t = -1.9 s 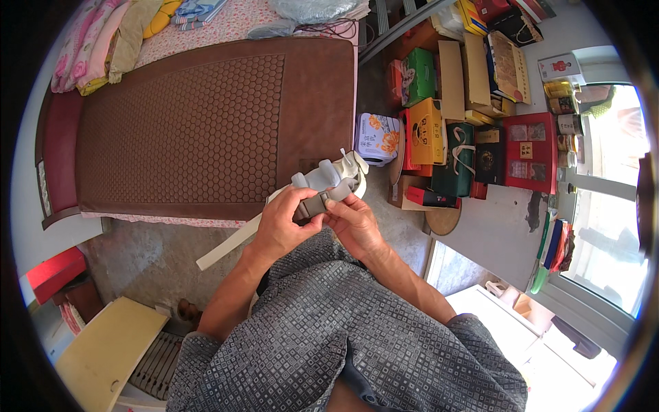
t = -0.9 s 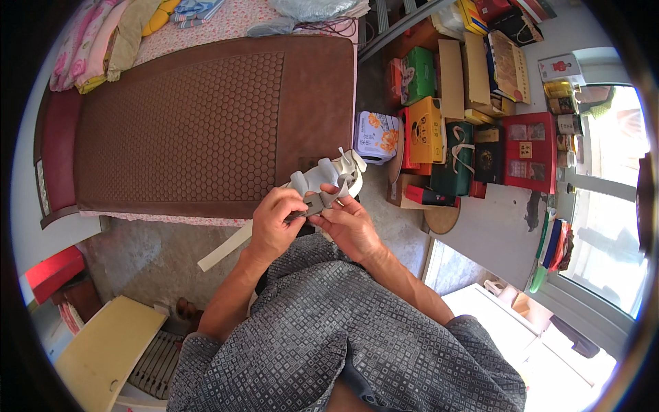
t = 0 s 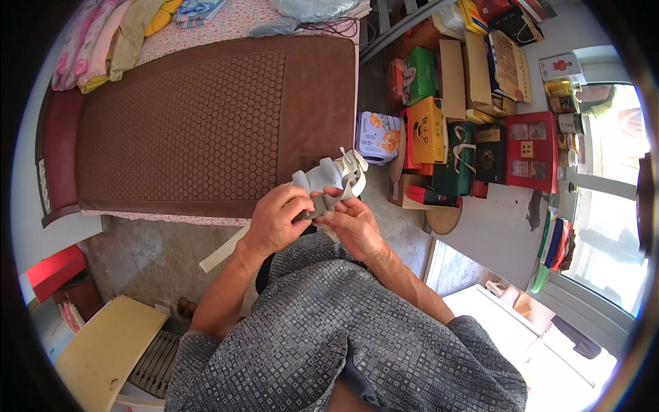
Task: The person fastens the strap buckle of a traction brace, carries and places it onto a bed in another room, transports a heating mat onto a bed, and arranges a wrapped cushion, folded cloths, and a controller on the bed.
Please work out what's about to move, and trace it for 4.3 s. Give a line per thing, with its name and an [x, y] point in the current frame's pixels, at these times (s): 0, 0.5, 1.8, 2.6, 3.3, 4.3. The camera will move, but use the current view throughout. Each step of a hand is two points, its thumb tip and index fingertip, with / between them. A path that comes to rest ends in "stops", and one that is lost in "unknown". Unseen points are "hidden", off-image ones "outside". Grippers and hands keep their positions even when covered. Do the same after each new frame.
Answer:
left hand: [307, 217]/[309, 206] [309, 212]/[314, 202] [322, 211]/[317, 188] [310, 202]/[314, 192] [310, 207]/[316, 198] [303, 215]/[305, 195]
right hand: [332, 213]/[326, 188] [337, 205]/[328, 188] [336, 187]/[332, 190] [333, 187]/[328, 180] [336, 188]/[335, 184] [330, 199]/[327, 186]

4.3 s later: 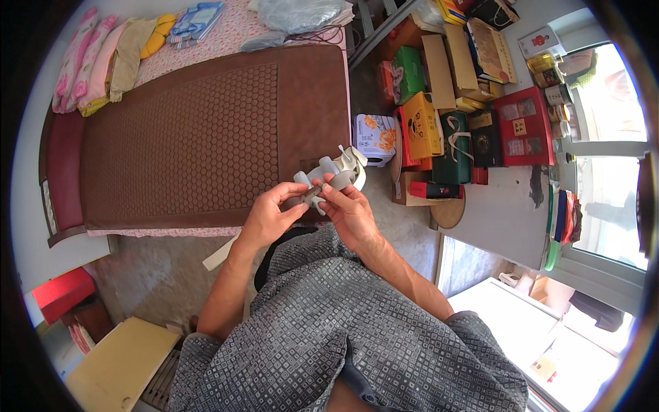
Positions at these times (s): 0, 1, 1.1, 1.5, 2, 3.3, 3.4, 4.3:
right hand: [330, 187]/[326, 177] [332, 188]/[326, 174] [331, 189]/[325, 175] [329, 191]/[320, 181] [325, 192]/[320, 188] [326, 201]/[321, 182] [326, 201]/[321, 183] [324, 194]/[322, 190]

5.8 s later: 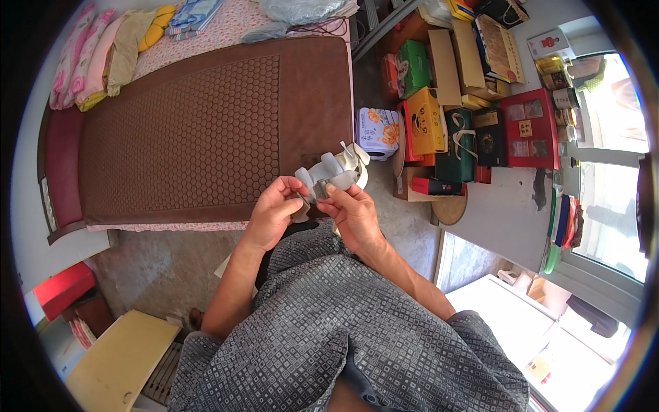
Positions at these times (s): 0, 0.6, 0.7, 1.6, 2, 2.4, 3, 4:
left hand: [300, 201]/[300, 187] [298, 212]/[286, 199] [298, 212]/[286, 200] [304, 205]/[293, 197] [310, 199]/[304, 191] [310, 201]/[311, 200] [311, 203]/[306, 204] [310, 198]/[310, 199]
right hand: [333, 187]/[330, 184] [335, 187]/[331, 183] [336, 187]/[330, 184] [326, 199]/[323, 196] [324, 195]/[323, 194] [320, 198]/[320, 193] [321, 197]/[320, 191] [324, 193]/[324, 190]

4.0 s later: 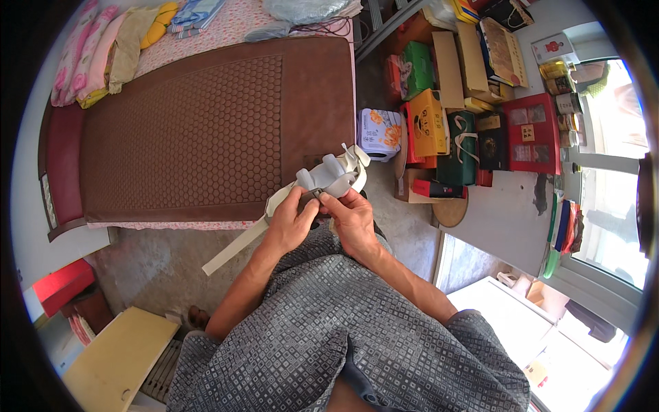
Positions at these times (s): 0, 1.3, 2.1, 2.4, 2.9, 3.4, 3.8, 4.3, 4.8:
left hand: [312, 201]/[312, 201] [307, 206]/[312, 199] [312, 203]/[322, 195] [311, 204]/[320, 200] [311, 206]/[314, 202] [316, 205]/[321, 198] [315, 208]/[319, 204] [306, 208]/[309, 204] [312, 214]/[315, 196]
right hand: [326, 195]/[326, 192] [326, 197]/[325, 191] [320, 202]/[320, 200] [321, 199]/[321, 198] [326, 194]/[325, 194] [326, 202]/[325, 199] [331, 198]/[331, 196] [343, 185]/[342, 185] [333, 194]/[335, 193]

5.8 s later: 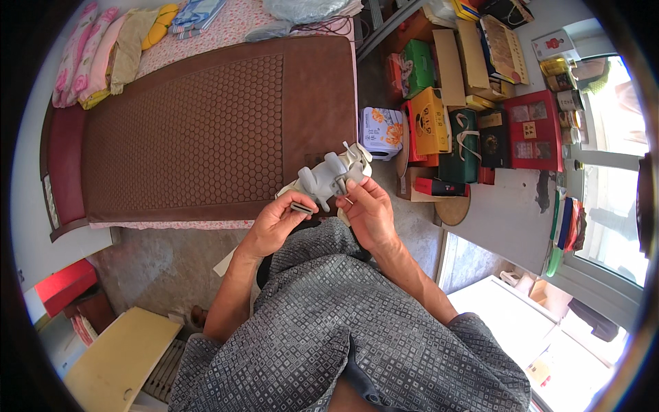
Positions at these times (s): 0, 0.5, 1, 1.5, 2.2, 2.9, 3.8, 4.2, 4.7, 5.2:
cream and gray traction brace: [326, 176] [326, 176] [326, 177] [326, 177] [327, 176] [328, 180] [415, 265] [410, 300] [408, 316] [398, 371]
left hand: [306, 213]/[313, 207] [311, 217]/[317, 196] [311, 221]/[317, 209] [312, 222]/[318, 212] [312, 209]/[316, 206] [295, 244]/[292, 234] [352, 234]/[353, 235] [391, 243]/[386, 241] [431, 307]/[424, 300] outside/[435, 405]
right hand: [353, 182]/[352, 180] [334, 193]/[336, 193] [334, 196]/[335, 194] [328, 204]/[329, 203] [336, 195]/[336, 197] [388, 201]/[372, 196] [389, 372]/[383, 345] [423, 379]/[426, 351] [423, 368]/[423, 353] [373, 347]/[375, 331]

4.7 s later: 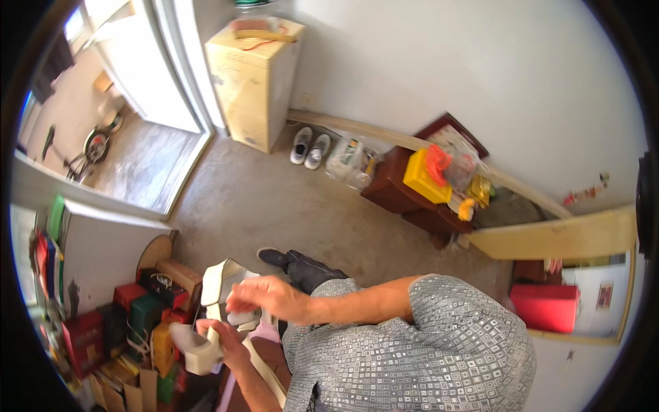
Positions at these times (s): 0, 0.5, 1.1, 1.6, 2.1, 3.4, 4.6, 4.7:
cream and gray traction brace: [237, 307] [273, 246] [279, 208] [293, 200] [263, 173] [160, 205] [170, 354] [159, 368]
left hand: [210, 322]/[217, 327] [198, 278]/[230, 273] [101, 285]/[132, 266] [216, 275]/[213, 266] [202, 283]/[201, 274] [154, 261]/[166, 231] [193, 375]/[201, 386] [182, 395]/outside
right hand: [237, 297]/[233, 311] [290, 230]/[279, 238] [270, 204]/[250, 224] [289, 206]/[278, 213] [268, 160]/[257, 176] [146, 168]/[156, 197] [137, 306]/[160, 336] [125, 306]/[154, 345]

